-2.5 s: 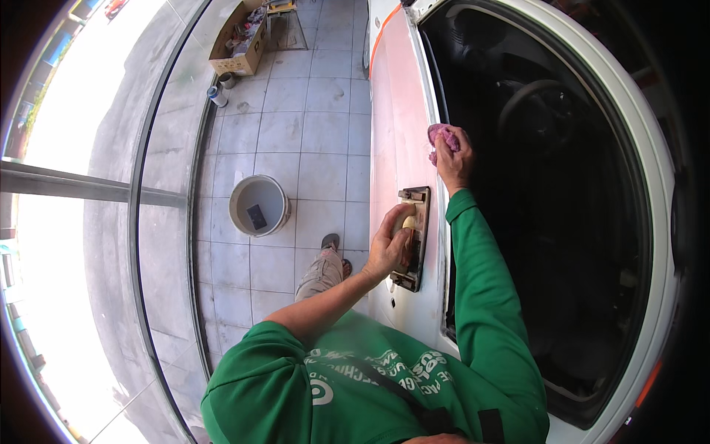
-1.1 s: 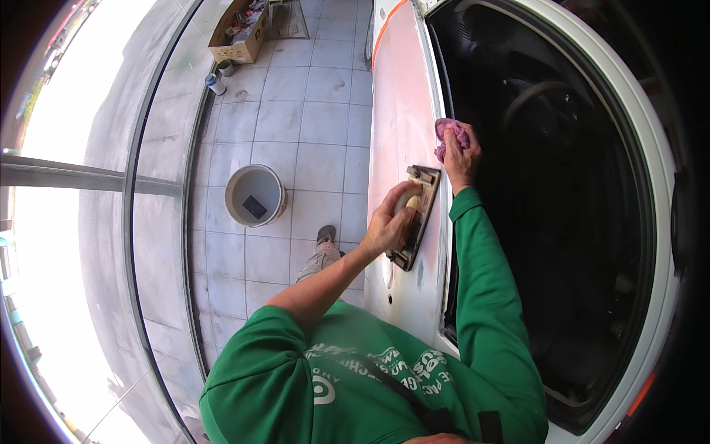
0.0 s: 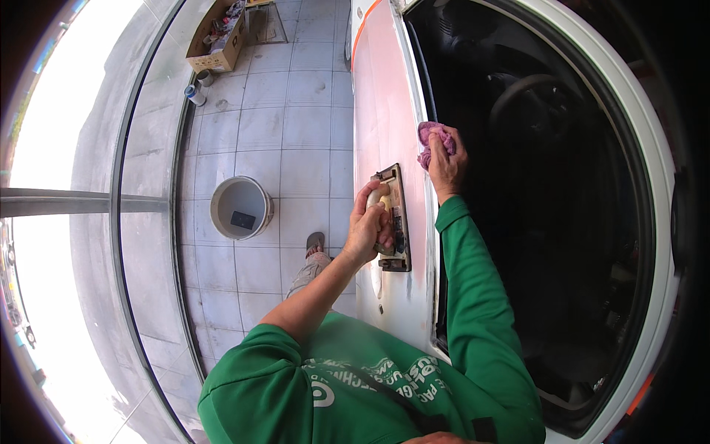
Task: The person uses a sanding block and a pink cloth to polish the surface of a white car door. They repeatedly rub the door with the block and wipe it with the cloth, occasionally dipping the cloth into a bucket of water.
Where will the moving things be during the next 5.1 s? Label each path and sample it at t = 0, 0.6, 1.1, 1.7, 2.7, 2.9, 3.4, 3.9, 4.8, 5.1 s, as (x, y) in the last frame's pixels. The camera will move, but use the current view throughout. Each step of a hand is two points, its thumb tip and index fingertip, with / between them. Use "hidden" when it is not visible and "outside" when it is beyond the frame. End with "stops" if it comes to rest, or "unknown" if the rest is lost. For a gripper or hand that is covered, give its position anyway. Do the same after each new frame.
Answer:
sanding block with handle: (389, 218) (397, 169) (395, 152) (383, 175) (402, 196) (403, 241) (336, 189) (374, 268) (401, 363) (386, 361)
pink cloth: (435, 142) (438, 141) (434, 140) (430, 139) (440, 142) (440, 143) (441, 149) (370, 306) (374, 369) (375, 387)
left hand: (384, 192)/(383, 168) (387, 153)/(385, 135) (386, 136)/(384, 119) (381, 168)/(381, 148) (394, 165)/(391, 145) (396, 220)/(396, 194) (323, 164)/(328, 154) (368, 260)/(381, 255) (433, 239)/(412, 197) (350, 293)/(360, 277)
right hand: (435, 131)/(435, 128) (437, 130)/(438, 129) (434, 130)/(434, 127) (430, 129)/(432, 127) (440, 133)/(439, 129) (440, 133)/(439, 129) (435, 137)/(438, 137) (361, 284)/(378, 267) (399, 377)/(412, 362) (382, 374)/(388, 363)

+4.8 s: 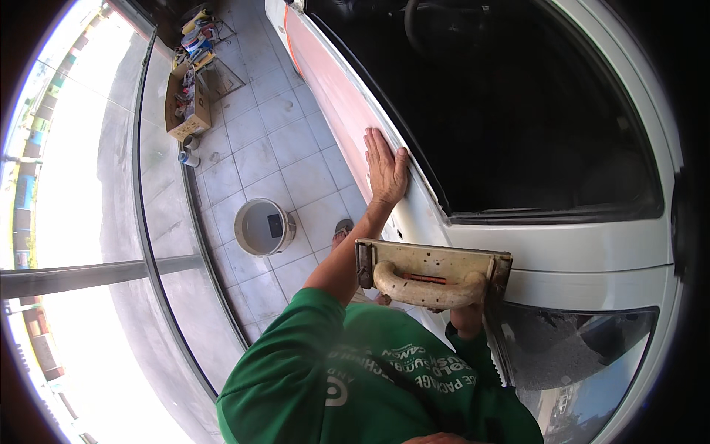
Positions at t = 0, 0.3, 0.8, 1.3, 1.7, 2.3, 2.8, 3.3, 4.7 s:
sanding block with handle: (433, 275) (414, 276) (334, 266) (274, 252) (262, 241) (244, 248) (256, 199) (244, 212) (216, 61)
pink cloth: (409, 293) (419, 314) (367, 296) (288, 250) (271, 245) (251, 238) (283, 181) (357, 152) (269, 32)
left hand: (404, 147)/(373, 128) (346, 217)/(362, 213) (323, 269)/(327, 255) (267, 246)/(276, 242) (258, 242)/(258, 243) (246, 253)/(248, 247) (249, 191)/(263, 185) (237, 214)/(241, 211) (217, 60)/(223, 58)
right hand: (438, 293)/(445, 270) (417, 294)/(419, 280) (359, 292)/(359, 283) (292, 227)/(280, 234) (281, 236)/(279, 245) (265, 248)/(270, 249) (278, 177)/(264, 182) (348, 166)/(359, 153) (275, 32)/(273, 26)

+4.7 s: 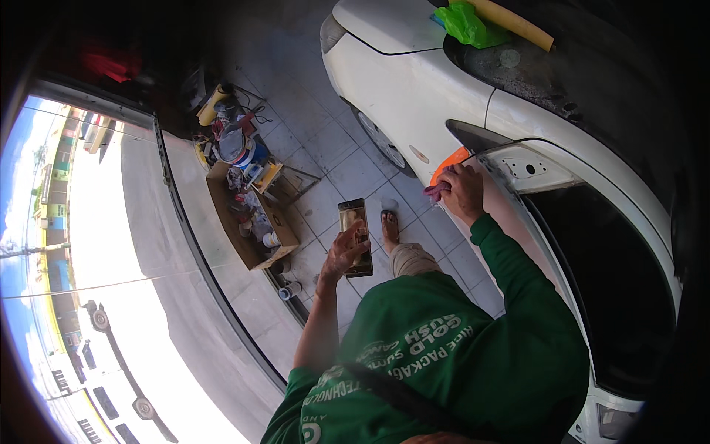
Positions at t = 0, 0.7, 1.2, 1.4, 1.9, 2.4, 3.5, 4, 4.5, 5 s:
sanding block with handle: (355, 238) (386, 139) (394, 132) (394, 135) (384, 120) (358, 92) (313, 53) (311, 66) (325, 75) (311, 78)
pink cloth: (436, 191) (385, 147) (374, 140) (372, 145) (359, 123) (336, 94) (296, 49) (295, 55) (310, 74) (290, 90)
left hand: (367, 246)/(357, 224) (372, 166)/(387, 153) (359, 141)/(383, 140) (356, 141)/(382, 145) (346, 113)/(373, 128) (325, 87)/(345, 98) (289, 46)/(300, 54) (289, 51)/(298, 61) (300, 71)/(316, 79) (292, 75)/(312, 88)
right hand: (444, 190)/(442, 182) (391, 154)/(395, 139) (99, 264)/(102, 231) (106, 207)/(111, 181) (165, 62)/(174, 48) (132, 66)/(134, 59) (189, 10)/(193, 4) (207, 40)/(215, 36) (288, 78)/(303, 89) (290, 98)/(295, 100)

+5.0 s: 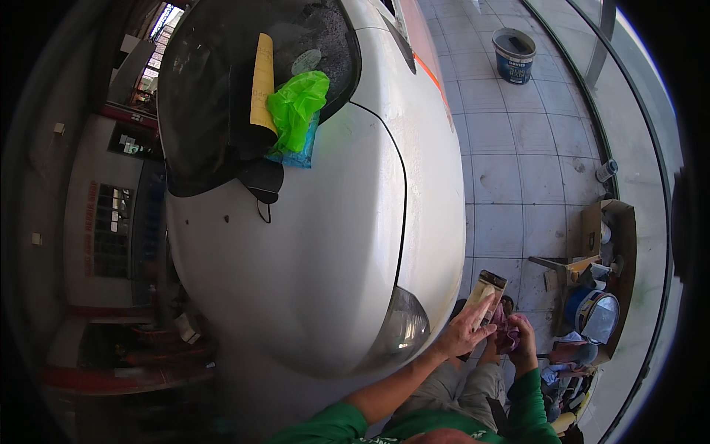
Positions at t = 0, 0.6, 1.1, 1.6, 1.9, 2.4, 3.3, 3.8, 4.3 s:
sanding block with handle: (480, 304) (489, 243) (534, 134) (517, 39) (499, 26) (467, 23) (484, 25) (486, 21) (490, 22)
pink cloth: (504, 331) (491, 297) (518, 166) (482, 97) (449, 29) (476, 22) (490, 24) stops
left hand: (496, 329)/(490, 292) (509, 259)/(491, 233) (522, 159)/(517, 160) (473, 89)/(476, 92) (445, 19)/(447, 29) outside outside stops
right hand: (515, 316)/(509, 313) (493, 257)/(482, 264) (531, 142)/(520, 145) (524, 45)/(518, 46) (496, 19)/(497, 26) (475, 17)/(468, 21) (487, 21)/(484, 24) stops

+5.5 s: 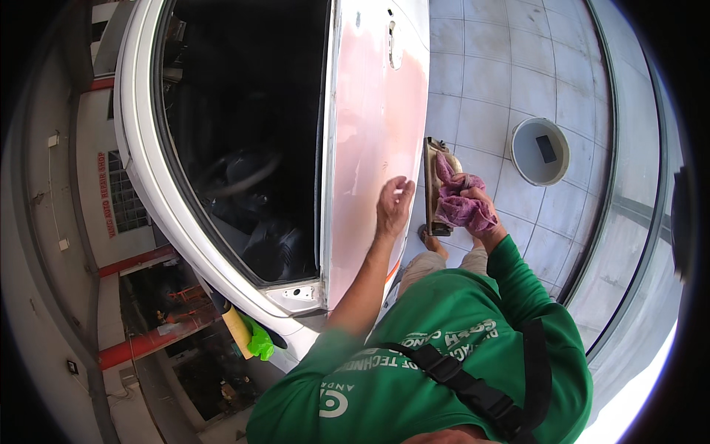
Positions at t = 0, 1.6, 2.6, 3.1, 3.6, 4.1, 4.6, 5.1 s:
sanding block with handle: (439, 186) (368, 113) (361, 91) (360, 78) (363, 82) (361, 97) (359, 105) (375, 122)
pink cloth: (460, 200) (200, 136) (229, 139) (231, 137) (234, 137) (233, 146) (232, 140) (229, 133)
left hand: (406, 179)/(398, 175) (209, 142)/(208, 124) (244, 150)/(230, 131) (246, 150)/(235, 130) (252, 152)/(239, 131) (248, 159)/(242, 137) (250, 151)/(240, 130) (239, 143)/(238, 136)
right hand: (460, 194)/(453, 185) (382, 93)/(377, 104) (377, 77)/(367, 86) (377, 65)/(369, 79) (380, 66)/(373, 80) (378, 81)/(371, 97) (375, 89)/(369, 106) (392, 98)/(383, 112)

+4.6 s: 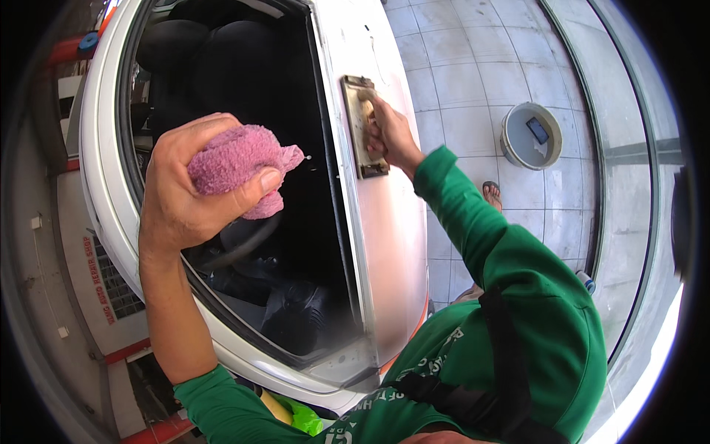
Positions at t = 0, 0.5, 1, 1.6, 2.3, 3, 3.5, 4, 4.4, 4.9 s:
sanding block with handle: (365, 127) (383, 144) (385, 160) (386, 185) (353, 111) (374, 189) (388, 185) (385, 184) (375, 184) (372, 171)
pink cloth: (242, 166) (240, 149) (251, 155) (249, 165) (252, 176) (251, 177) (252, 179) (257, 184) (257, 186) (265, 184)
left hand: (276, 177)/(252, 150) (264, 156)/(255, 153) (273, 180)/(276, 158) (280, 182)/(256, 158) (280, 194)/(261, 164) (277, 196)/(258, 161) (282, 195)/(261, 164) (283, 204)/(263, 174) (283, 206)/(262, 173) (293, 203)/(271, 173)
right hand: (379, 104)/(376, 125) (397, 112)/(390, 130) (400, 118)/(385, 128) (399, 152)/(388, 168) (368, 87)/(365, 109) (385, 152)/(381, 176) (401, 151)/(393, 170) (398, 150)/(392, 171) (386, 149)/(382, 171) (385, 137)/(381, 160)

